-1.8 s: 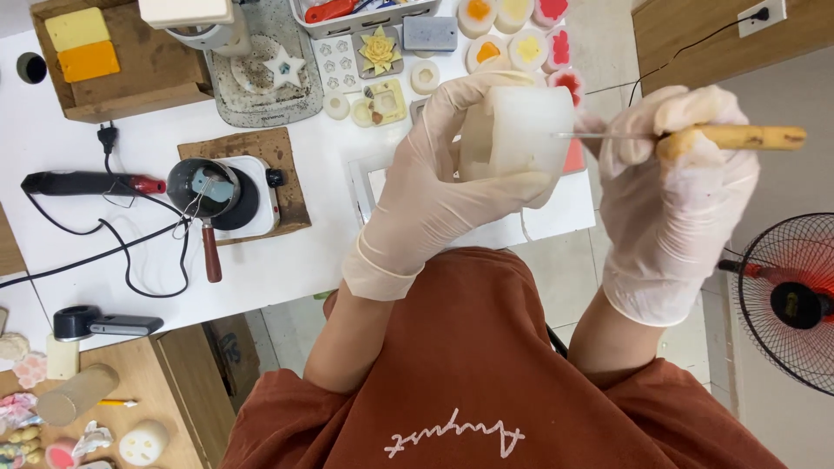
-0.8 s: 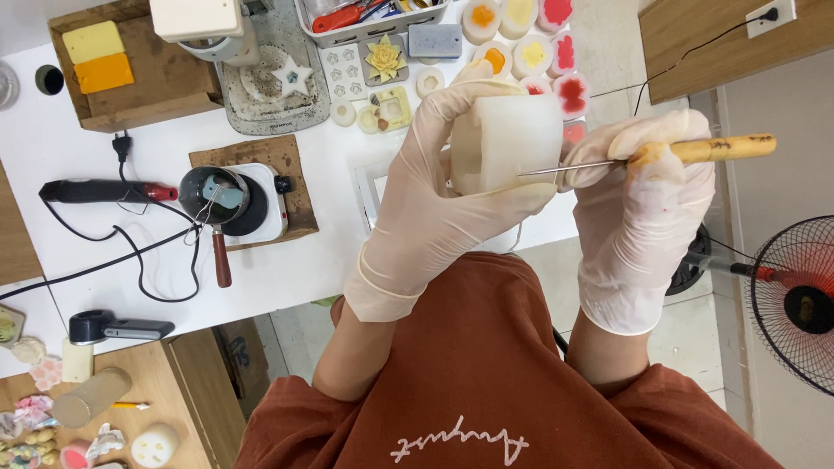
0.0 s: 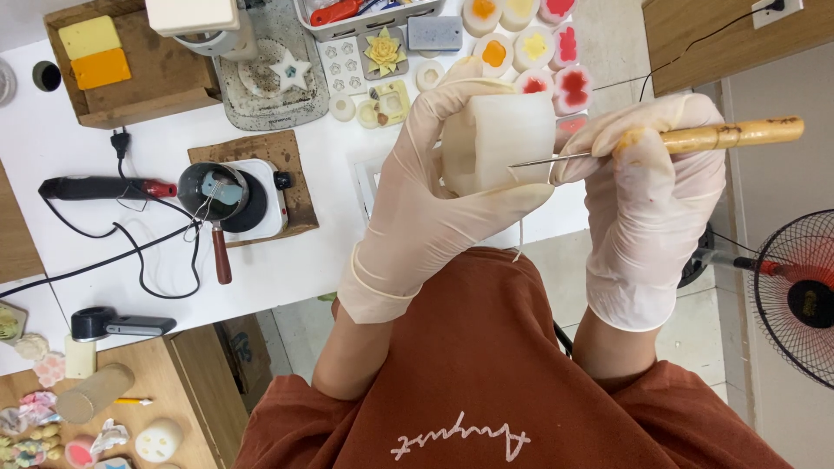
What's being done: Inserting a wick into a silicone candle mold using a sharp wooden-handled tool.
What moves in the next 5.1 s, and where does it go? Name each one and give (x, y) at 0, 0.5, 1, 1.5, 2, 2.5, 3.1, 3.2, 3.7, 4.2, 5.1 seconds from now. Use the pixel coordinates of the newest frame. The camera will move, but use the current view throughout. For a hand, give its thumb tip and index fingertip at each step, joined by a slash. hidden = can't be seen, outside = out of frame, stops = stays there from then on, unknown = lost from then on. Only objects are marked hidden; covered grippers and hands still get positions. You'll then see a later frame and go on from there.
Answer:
translucent white silicone candle mold: (503, 141) (499, 138) (498, 138) (501, 133) (515, 147) (521, 159) (527, 163) (527, 162) (518, 163) (504, 160) (529, 177)
wooden-handled awl: (658, 145) (665, 150) (652, 168) (622, 181) (679, 208) (706, 175) (694, 172) (696, 175) (681, 175) (666, 179) (682, 165)
white string wick: (521, 232) (522, 232) (515, 228) (501, 238) (487, 249) (473, 259) (473, 271) (474, 271) (503, 271) (485, 260) (481, 278)
left hand: (542, 201)/(494, 104) (538, 195)/(491, 104) (530, 190)/(489, 104) (526, 179)/(492, 100) (545, 190)/(505, 115) (534, 206)/(507, 112) (541, 224)/(507, 119) (536, 223)/(500, 123) (540, 234)/(503, 126) (535, 205)/(498, 145) (537, 243)/(504, 150)
right hand: (637, 131)/(626, 152) (616, 128)/(626, 143) (587, 144)/(612, 154) (551, 162)/(575, 160) (616, 174)/(621, 186) (741, 173)/(685, 202) (702, 166)/(653, 198) (689, 174)/(649, 201) (664, 163)/(651, 188) (628, 144)/(636, 170) (683, 154)/(652, 195)

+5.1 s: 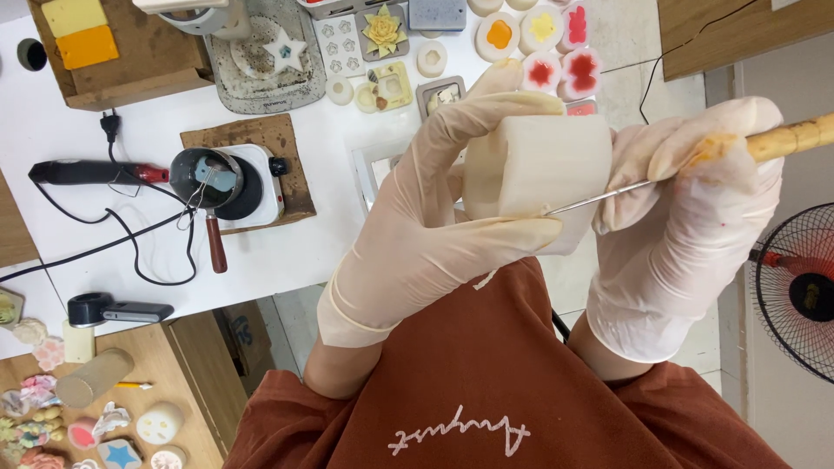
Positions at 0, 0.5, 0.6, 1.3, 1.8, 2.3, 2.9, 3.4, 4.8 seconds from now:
translucent white silicone candle mold: (538, 175) (525, 168) (526, 168) (507, 150) (498, 140) (511, 156) (515, 142) (516, 138) (492, 131)
wooden-handled awl: (704, 163) (696, 163) (692, 164) (680, 162) (671, 150) (670, 76) (695, 96) (722, 117) (693, 110)
white string wick: (485, 280) (499, 274) (506, 278) (506, 250) (511, 238) (603, 203) hidden hidden (575, 161)
left hand: (545, 245)/(512, 146) (546, 247)/(512, 126) (543, 246)/(504, 116) (528, 218)/(497, 89) (537, 208)/(493, 103) (550, 227)/(512, 165) (560, 219)/(552, 167) (578, 202)/(511, 126) (512, 169)/(484, 136)
right hand: (706, 152)/(668, 193) (700, 138)/(678, 169) (699, 142)/(681, 165) (627, 127)/(648, 147) (610, 115)/(632, 138) (665, 90)/(630, 134) (634, 94)/(576, 77) (723, 109)/(674, 144) (737, 95)/(676, 120)

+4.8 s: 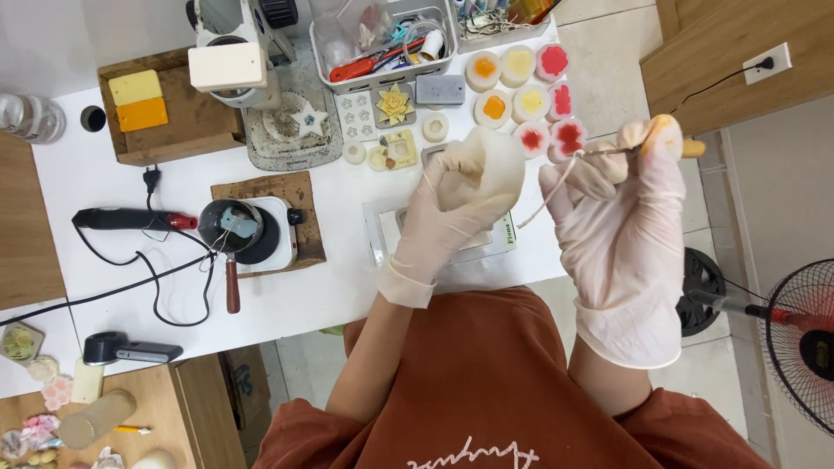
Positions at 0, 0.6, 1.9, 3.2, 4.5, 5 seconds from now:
translucent white silicone candle mold: (485, 172) (453, 198) (467, 189) (469, 184) (608, 131) (712, 130)
wooden-handled awl: (641, 150) (585, 148) (544, 180) (625, 157) (720, 223) (798, 236)
white string wick: (550, 193) (518, 170) (498, 204) (553, 167) (594, 197) (683, 216)
left hand: (502, 204)/(479, 177) (468, 221)/(448, 206) (489, 218)/(504, 257) (500, 218)/(475, 155) (610, 172)/(574, 97) (678, 182)/(702, 91)
right hand: (673, 137)/(628, 158) (608, 133)/(572, 153) (496, 183)/(537, 181) (582, 136)/(606, 154) (629, 184)/(690, 226) (709, 181)/(779, 228)

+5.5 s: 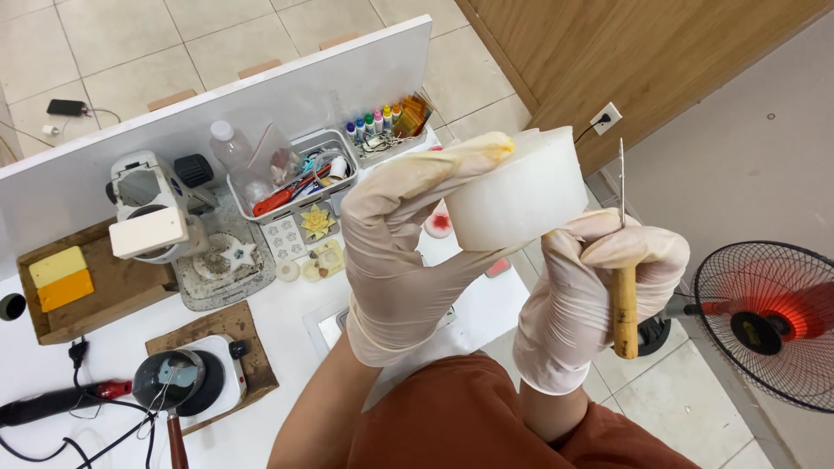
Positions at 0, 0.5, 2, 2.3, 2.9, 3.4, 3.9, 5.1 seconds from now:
translucent white silicone candle mold: (519, 193) (462, 204) (430, 257) (425, 271) (431, 279) (427, 265) (430, 266) (423, 260)
wooden-handled awl: (623, 255) (579, 242) (535, 206) (486, 238) (492, 238) (474, 246) (452, 245) (456, 228)
white string wick: (534, 258) hidden (428, 256) (423, 270) (436, 274) (417, 255) (417, 255) (406, 247)
left hand: (510, 251)/(452, 175) (451, 187)/(435, 177) (413, 212)/(399, 224) (402, 214)/(389, 249) (414, 226)/(397, 255) (403, 222)/(386, 249) (404, 224)/(389, 248) (393, 218)/(381, 247)
right hand: (555, 227)/(609, 256) (505, 209)/(555, 230) (529, 178)/(509, 194) (467, 222)/(484, 231) (474, 225)/(488, 232) (428, 248)/(461, 247) (424, 262)/(434, 245) (409, 247)/(434, 235)

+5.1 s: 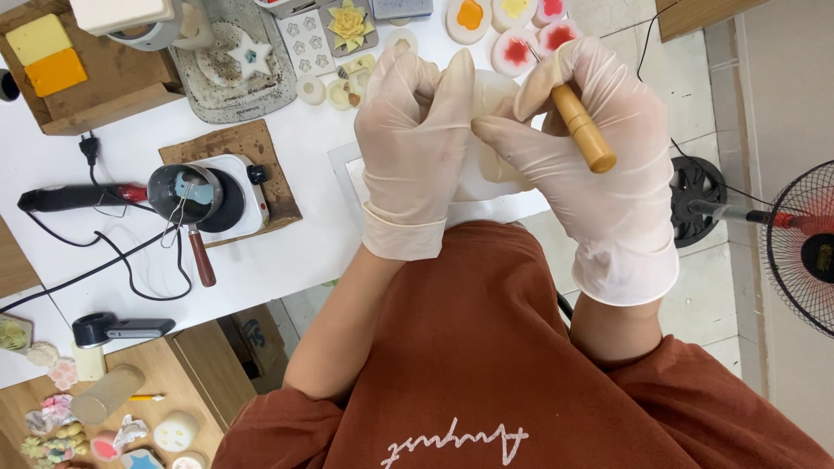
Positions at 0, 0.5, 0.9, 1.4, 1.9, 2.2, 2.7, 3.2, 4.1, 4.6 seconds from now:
translucent white silicone candle mold: (493, 143) (490, 147) (498, 154) (501, 157) (502, 159) (504, 158) (501, 162) (506, 162) (496, 175) (501, 183)
wooden-handled awl: (568, 107) (663, 83) (613, 123) (614, 121) (630, 119) (627, 118) (633, 120) (618, 111) (654, 77) (659, 77)
white string wick: (477, 122) (485, 150) (491, 157) (497, 155) (496, 158) (501, 156) (496, 158) (502, 158) (499, 162) (504, 166)
left hand: (463, 69)/(436, 115) (461, 76)/(429, 122) (470, 76)/(433, 131) (476, 79)/(436, 128) (479, 80)/(441, 135) (483, 80)/(444, 130) (481, 85)/(444, 132) (488, 84)/(447, 132) (489, 81)/(453, 130) (494, 76)/(457, 125)
right hand: (482, 125)/(528, 112) (720, 94)/(634, 68) (620, 93)/(634, 125) (615, 79)/(633, 120) (638, 85)/(648, 121) (628, 81)/(641, 119) (642, 73)/(650, 113) (619, 70)/(633, 107) (650, 86)/(628, 105) (647, 63)/(613, 88)

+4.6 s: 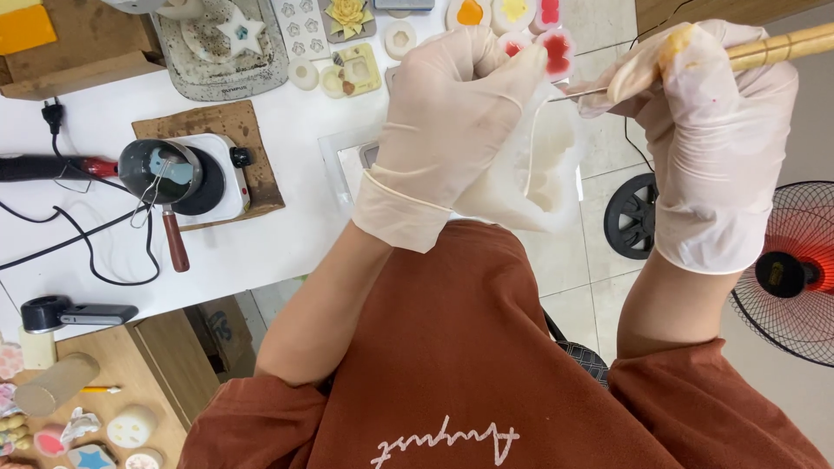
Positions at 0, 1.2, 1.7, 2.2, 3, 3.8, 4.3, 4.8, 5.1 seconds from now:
translucent white silicone candle mold: (528, 167) (525, 138) (529, 130) (535, 135) (532, 144) (547, 154) (552, 153) stops
wooden-handled awl: (697, 66) (590, 106) (611, 132) (581, 142) (569, 166) (579, 167) (578, 161) stops
white string wick: (532, 150) (519, 110) (528, 90) (530, 85) (524, 94) hidden hidden hidden hidden
left hand: (530, 55)/(487, 105) (508, 30)/(478, 83) (503, 35)/(465, 87) (517, 44)/(479, 104) (508, 55)/(484, 116) (538, 75)/(506, 117) (541, 80)/(527, 89) (553, 87)/(537, 88) (551, 85)/(545, 63)
right hand: (688, 50)/(647, 77) (531, 111)/(560, 84) (569, 108)/(599, 103) (555, 129)/(570, 83) (548, 129)/(567, 104) (543, 139)/(570, 87) (554, 122)/(576, 100) (550, 125)/(584, 90) (557, 117)/(588, 81)

